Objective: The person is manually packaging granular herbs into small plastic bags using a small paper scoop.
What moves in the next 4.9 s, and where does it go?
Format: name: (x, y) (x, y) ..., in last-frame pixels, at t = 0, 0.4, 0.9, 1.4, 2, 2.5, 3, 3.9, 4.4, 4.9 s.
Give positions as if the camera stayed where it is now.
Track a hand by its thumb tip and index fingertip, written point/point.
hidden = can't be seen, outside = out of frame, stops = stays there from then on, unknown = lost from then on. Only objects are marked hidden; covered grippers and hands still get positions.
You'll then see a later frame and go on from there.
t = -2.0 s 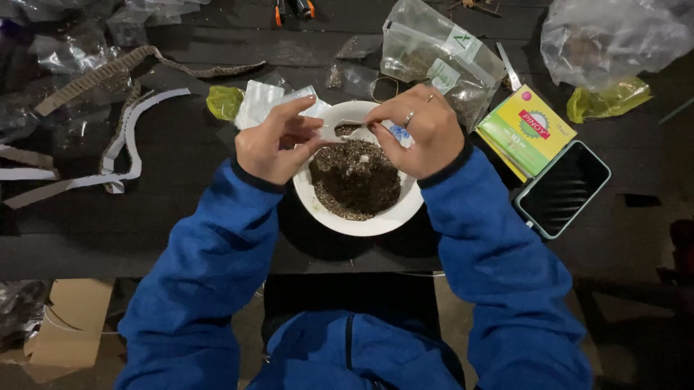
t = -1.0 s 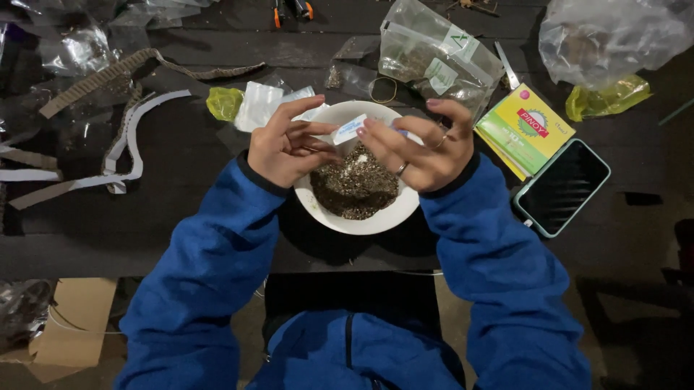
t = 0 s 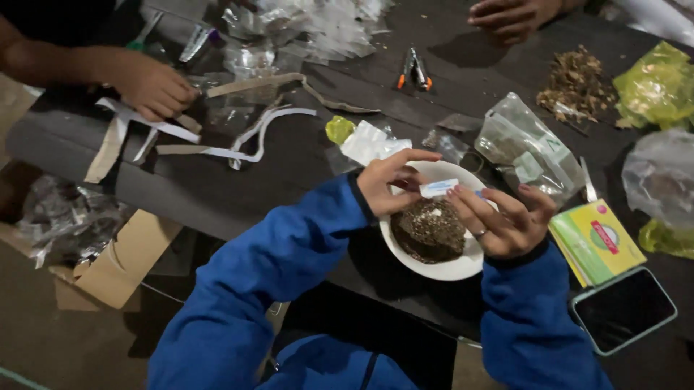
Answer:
small white paper scoop: (438, 188) (440, 188) (442, 188) (446, 186) (440, 187) (446, 186) (479, 165) (446, 194) (443, 199) (443, 199)
small clear plastic bag: (415, 187) (415, 187) (418, 187) (420, 187) (416, 188) (420, 189) (426, 185) (421, 173) (438, 190) (441, 182)
left hand: (423, 193)/(440, 154) (424, 192)/(439, 156) (425, 191)/(443, 171) (423, 192)/(444, 171) (434, 190)/(432, 187) (433, 191)/(435, 189) (432, 179)/(441, 177) (425, 163)/(428, 162) (433, 190)/(439, 185) (434, 185)/(445, 171)
right hand: (459, 194)/(447, 197) (464, 191)/(451, 192) (459, 189)/(452, 193) (466, 183)/(457, 190) (466, 195)/(458, 193) (475, 187)/(466, 188) (512, 163)/(500, 165) (460, 191)/(457, 188) (444, 191)/(447, 184) (448, 186)/(456, 177)

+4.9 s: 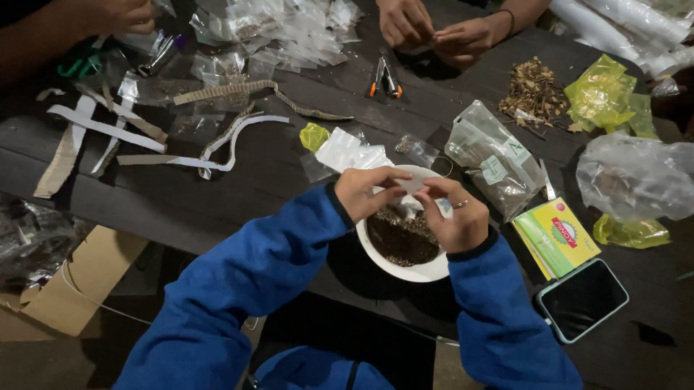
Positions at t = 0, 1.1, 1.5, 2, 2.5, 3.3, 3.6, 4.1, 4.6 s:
small clear plastic bag: (410, 185) (409, 185) (411, 183) (448, 149) (416, 151) stops
small clear plastic bag: hidden hidden hidden hidden hidden (351, 137) (358, 123) (362, 117) (369, 142)
left hand: (403, 189)/(412, 175) (396, 194)/(412, 177) (395, 185)/(406, 167) (360, 140)/(369, 133) (365, 178)/(367, 142) (349, 151)/(349, 128) (337, 134)/(345, 109) (362, 144)/(364, 117) (369, 139)/(369, 136)
right hand: (416, 189)/(423, 180) (415, 192)/(418, 180) (420, 183)/(439, 188) (469, 162)/(474, 144) (448, 171)/(459, 141) (420, 213)/(426, 202) stops

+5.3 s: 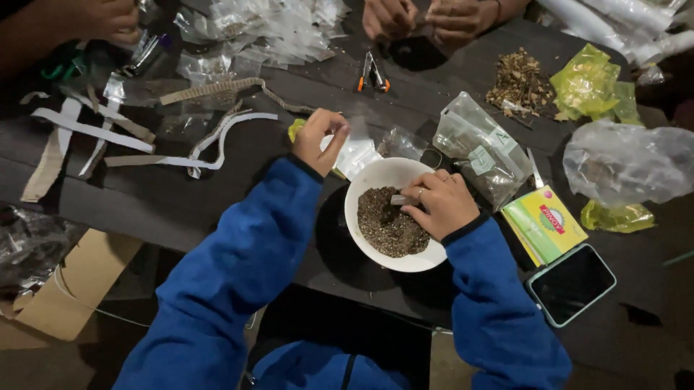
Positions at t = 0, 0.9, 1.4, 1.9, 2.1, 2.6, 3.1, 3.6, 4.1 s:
small white paper scoop: (401, 199) (400, 200) (398, 202) (398, 208) (393, 212) (388, 218) (406, 205) (414, 184) (415, 181)
small clear plastic bag: (347, 131) (354, 143) (367, 148) (376, 168) (378, 174) (387, 182) (386, 182) (390, 182) (392, 183)
left hand: (346, 126)/(346, 125) (362, 140)/(355, 139) (371, 152)/(359, 137) (383, 169)/(365, 147) (383, 173)/(363, 154) (387, 179)/(375, 161) (389, 175)/(379, 158) (392, 180)/(384, 162) (392, 183)/(388, 166)
right hand: (405, 210)/(407, 196) (404, 210)/(407, 195) (410, 205)/(407, 195) (410, 201)/(409, 204) (404, 210)/(404, 211) (395, 224)/(394, 225) (425, 208)/(411, 198) (425, 187)/(419, 182) (427, 185)/(416, 181)

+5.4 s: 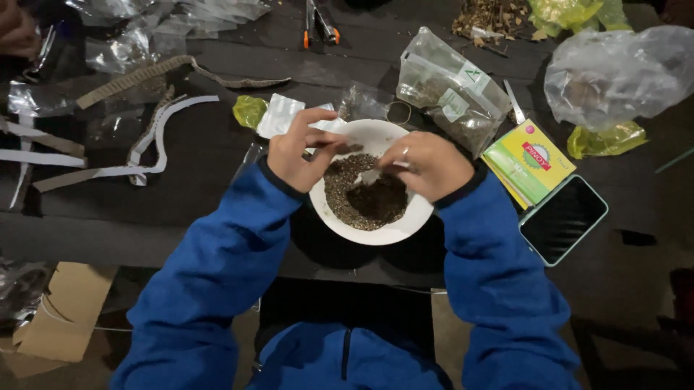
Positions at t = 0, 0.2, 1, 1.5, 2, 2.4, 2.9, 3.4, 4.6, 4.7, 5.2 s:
small clear plastic bag: (344, 146) (345, 150) (361, 161) (360, 160) (359, 158) (357, 154) (384, 129) (386, 86) (367, 89) stops
stack of empty plastic bags: (293, 116) (293, 116) (293, 116) (293, 116) (293, 116) (293, 116) (293, 116) (293, 116) (293, 116) (293, 116) (272, 118)
left hand: (339, 142)/(337, 119) (348, 146)/(343, 126) (355, 162)/(360, 150) (352, 160)/(357, 152) (354, 158)/(358, 144) (357, 159)/(357, 141) (317, 117)/(319, 107) (319, 140)/(322, 111) (325, 138)/(319, 88) (326, 138)/(328, 99) (300, 134)/(283, 124)
right hand: (392, 168)/(380, 163) (371, 157)/(375, 139) (365, 158)/(361, 155) (362, 159)/(362, 155) (369, 158)/(362, 157) (361, 159)/(363, 151) (412, 118)/(397, 115) (404, 113)/(402, 85) (378, 143)/(373, 123) (377, 144)/(371, 124) (372, 144)/(369, 125)

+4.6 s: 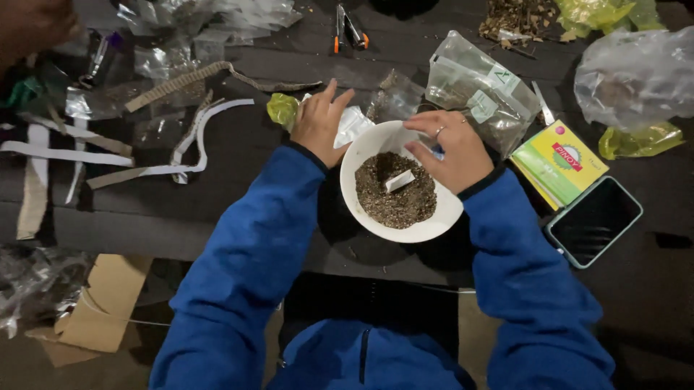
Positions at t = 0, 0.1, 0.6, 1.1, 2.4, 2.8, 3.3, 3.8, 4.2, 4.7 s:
small white paper scoop: (399, 181) (399, 181) (399, 181) (399, 181) (399, 181) (399, 181) (398, 179) (404, 174) (399, 194) (390, 195)
small clear plastic bag: hidden hidden (322, 118) (306, 116) (423, 134) (401, 146) (385, 139) (378, 135) stops
stack of empty plastic bags: (338, 121) (338, 121) (320, 120) (314, 132) stops
left hand: (354, 140)/(351, 91) (355, 140)/(359, 102) (331, 136)/(315, 126) (309, 126)/(299, 110) (417, 131)/(425, 132) (401, 132)/(388, 142) (397, 135)/(385, 132) (385, 135)/(383, 122) (389, 145)/(385, 118) (389, 145)/(383, 115)
right hand: (411, 144)/(406, 124) (409, 145)/(404, 125) (405, 145)/(402, 127) (407, 144)/(403, 125) (439, 130)/(436, 133) (415, 158)/(415, 150) (407, 181)/(412, 173) (436, 169)/(428, 162) (422, 190)/(420, 185) (402, 193)/(403, 186)

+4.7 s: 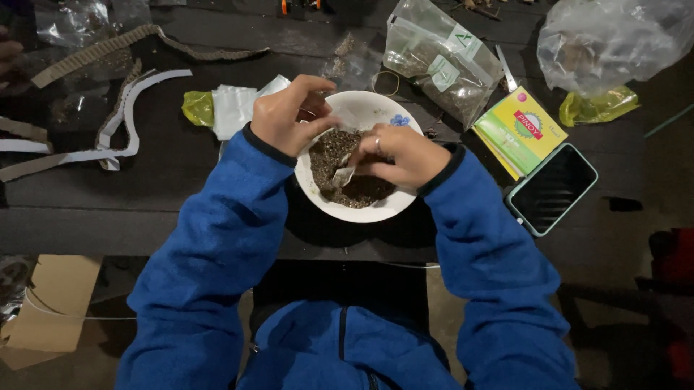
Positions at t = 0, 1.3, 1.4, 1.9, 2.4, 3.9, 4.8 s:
small white paper scoop: (344, 175) (360, 113) (356, 114) (359, 114) (375, 108) (358, 136) (358, 136)
small clear plastic bag: (329, 114) (342, 115) (340, 118) (340, 125) (336, 113) (349, 118) (333, 116)
left hand: (341, 121)/(331, 87) (340, 128)/(337, 97) (341, 131)/(340, 97) (353, 143)/(344, 87) (341, 116)/(327, 75) (346, 129)/(345, 92) (337, 123)/(337, 88)
right hand: (358, 173)/(358, 165) (381, 113)/(378, 111) (385, 107)/(372, 108) (378, 101)/(375, 113) (391, 99)/(389, 95) (362, 113)/(362, 114) (340, 112)/(350, 111)

